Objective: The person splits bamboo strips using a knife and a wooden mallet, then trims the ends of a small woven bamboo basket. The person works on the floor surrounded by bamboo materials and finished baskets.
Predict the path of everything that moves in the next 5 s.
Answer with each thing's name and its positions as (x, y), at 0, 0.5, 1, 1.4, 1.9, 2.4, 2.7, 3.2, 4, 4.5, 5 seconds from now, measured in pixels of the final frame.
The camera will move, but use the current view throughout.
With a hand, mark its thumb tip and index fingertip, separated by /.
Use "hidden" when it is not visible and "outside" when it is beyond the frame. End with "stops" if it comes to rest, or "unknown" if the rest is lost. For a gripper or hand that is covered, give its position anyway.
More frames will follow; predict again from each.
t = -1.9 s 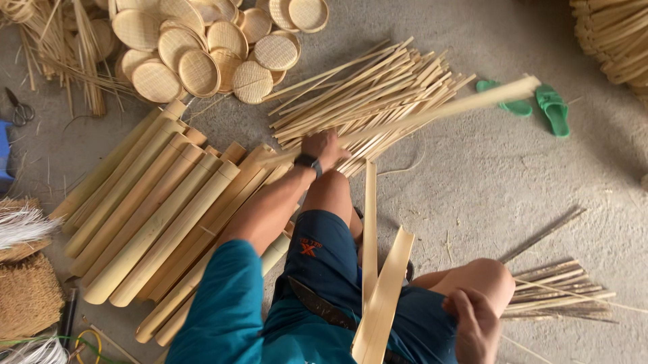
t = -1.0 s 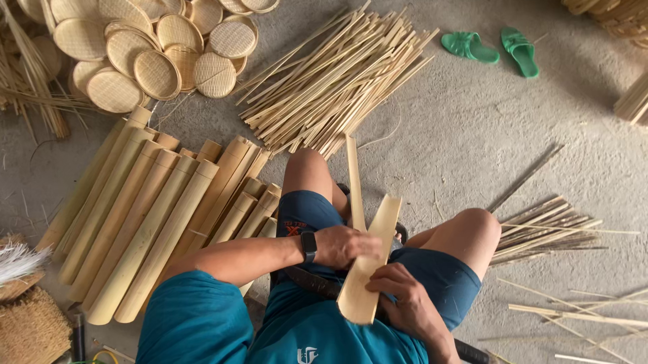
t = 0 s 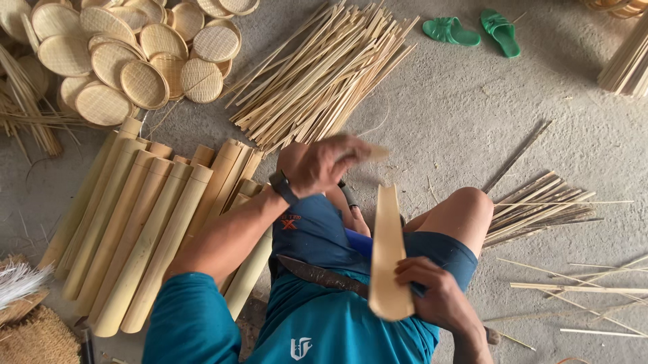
narrow bamboo slat: (359, 162) (386, 161) (397, 155) (400, 157) (416, 140) (422, 147) (410, 136) (441, 150) (424, 143) (425, 136) (421, 130)
wide curved bamboo slat: (389, 253) (367, 248) stops
left hand: (360, 159)/(368, 154) (383, 170)/(386, 154) (390, 155)/(385, 148) (385, 155)/(384, 142) (402, 143)/(400, 133) (364, 135)/(360, 129) (399, 133)/(396, 126) (331, 103)/(325, 98) (413, 165)/(411, 150) (407, 153)/(402, 140) (401, 144)/(398, 138)
right hand: (398, 297)/(398, 278) (388, 170)/(392, 154) (415, 170)/(413, 166) (463, 161)/(470, 149) (430, 128)/(433, 126) (458, 142)/(468, 135) (407, 118)/(409, 113) (489, 121)/(489, 121) (409, 144)/(423, 128) (410, 139)/(423, 131) (415, 133)/(423, 135)

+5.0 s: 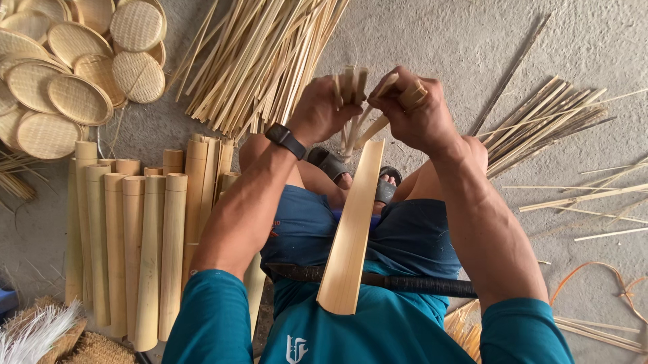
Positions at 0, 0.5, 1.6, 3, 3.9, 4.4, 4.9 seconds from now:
narrow bamboo slat: (364, 109) (350, 119) (340, 135) (330, 146) (311, 111) (314, 101) (409, 123)
left hand: (364, 109)/(358, 104) (343, 114)/(338, 111) (334, 126)/(328, 121) (328, 143)/(328, 129) (296, 77)/(287, 70) (334, 86)/(336, 79) (361, 128)/(356, 104)
right hand: (371, 99)/(381, 99) (381, 96)/(387, 98) (366, 123)/(373, 118) (332, 155)/(338, 133) (504, 92)/(509, 95) (399, 112)/(406, 90) (500, 105)/(443, 122)

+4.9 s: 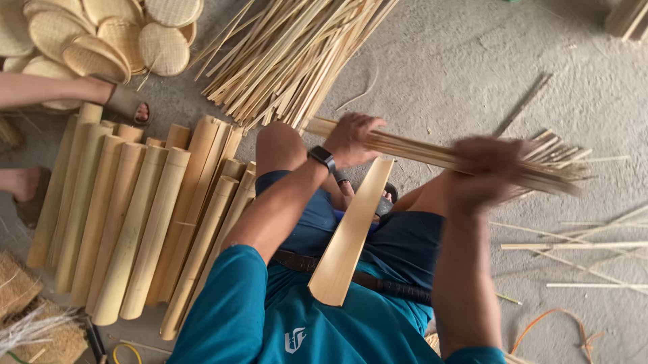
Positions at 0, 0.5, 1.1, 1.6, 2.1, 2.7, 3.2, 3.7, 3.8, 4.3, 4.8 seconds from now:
narrow bamboo slat: (435, 155) (363, 69) hidden hidden hidden hidden hidden hidden hidden hidden hidden
wide curved bamboo slat: (351, 233) (351, 233) (347, 236) (385, 163) (393, 158) (356, 152) (225, 74) outside (211, 11) (245, 113) (256, 81)
slim bamboo slat section: hidden hidden hidden hidden hidden hidden (469, 185) (420, 201) (377, 232) (330, 237) (330, 237)
left hand: (381, 150)/(382, 127) (319, 102)/(293, 95) (310, 268)/(335, 229) (382, 177)/(383, 163) (393, 168)/(386, 154) (361, 144)/(362, 129) (215, 53)/(218, 40) outside outside (56, 37)/(46, 4) (293, 97)/(321, 107)
right hand: (535, 156)/(474, 161) (409, 208)/(404, 197) (351, 265)/(339, 257) (384, 179)/(392, 164) (395, 167)/(398, 160) (448, 170)/(470, 161) (512, 174)/(513, 180) (439, 197)/(444, 189) (350, 264)/(366, 242) (446, 133)/(434, 133) (461, 149)/(451, 151)

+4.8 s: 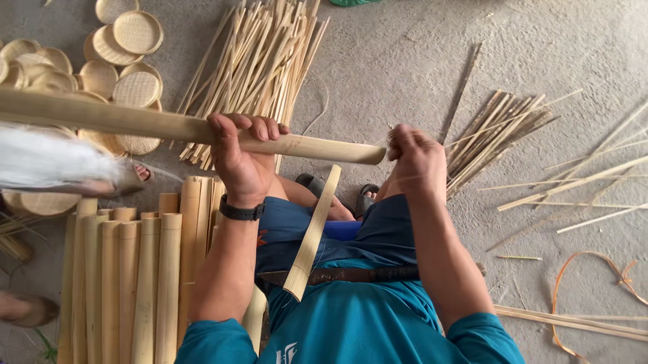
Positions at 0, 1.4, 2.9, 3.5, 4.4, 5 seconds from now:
wide curved bamboo slat: (192, 128) (352, 123) (344, 132) (281, 123) (335, 122) (299, 126)
left hand: (218, 129)/(248, 130) outside outside (259, 39)/(265, 44) (334, 145)/(341, 143) (303, 142)/(305, 133)
right hand: (401, 130)/(394, 135) outside/(364, 2) outside/(332, 21) (507, 52)/(482, 72) (332, 166)/(333, 162) (317, 193)/(314, 193)

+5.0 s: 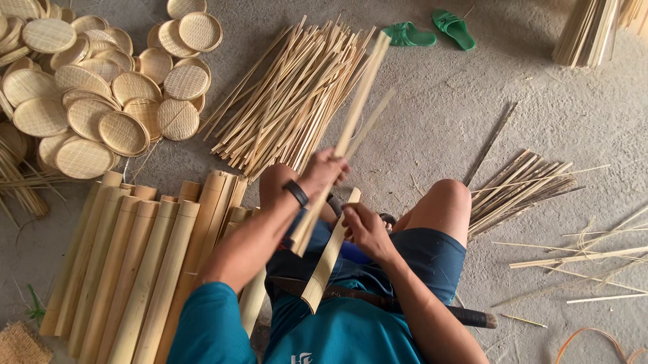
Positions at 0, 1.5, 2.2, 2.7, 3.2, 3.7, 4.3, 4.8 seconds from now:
slim bamboo slat section: (330, 251) (375, 177) (392, 198) (369, 193) (357, 198) (406, 158) (390, 198) (390, 195)
left hand: (344, 159)/(347, 151) (381, 165)/(383, 156) (384, 177)/(389, 170) (401, 173)/(407, 164) (412, 171)/(414, 149) (424, 163)/(421, 150) (419, 164)/(420, 151) (401, 158)/(396, 161)
right hand: (349, 212)/(344, 211) (383, 175)/(385, 169) (398, 201)/(401, 195) (396, 178)/(399, 166) (400, 159)/(406, 151) (422, 142)/(431, 137) (424, 146)/(428, 136) (438, 146)/(440, 142)

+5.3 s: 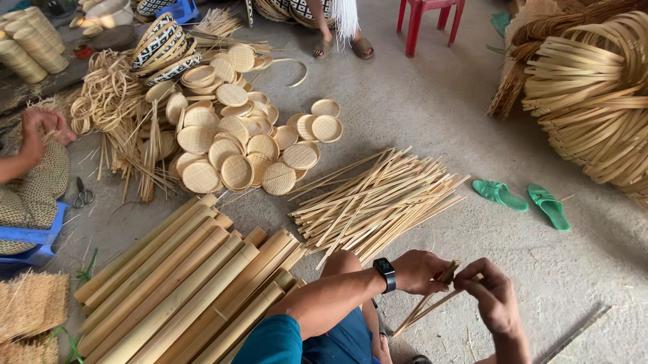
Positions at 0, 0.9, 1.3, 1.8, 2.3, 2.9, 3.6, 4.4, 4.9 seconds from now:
slim bamboo slat section: (430, 298) (430, 289) (422, 287) (443, 271) (495, 314) (419, 237) hidden hidden hidden
long knife with black handle: (326, 351) (326, 351) (326, 351) (326, 351) (326, 351) (326, 351) (354, 323) (397, 344) (422, 343)
thick bamboo tube: (233, 329) (233, 329) (233, 329) (233, 329) (233, 329) (233, 329) (233, 329) (220, 311) (309, 151)
left hand: (447, 288)/(443, 279) (434, 282)/(432, 280) (411, 265)/(407, 263) (421, 227)/(420, 227) (443, 313)/(455, 295) (360, 240)/(368, 239) (285, 312)/(276, 293) (309, 301)/(295, 285) (314, 177)/(312, 149)
right hand: (465, 281)/(463, 277) (504, 255)/(489, 278) (531, 251)/(515, 268) (567, 289)/(561, 296) (492, 288)/(487, 298) (498, 342)/(490, 333) outside outside outside

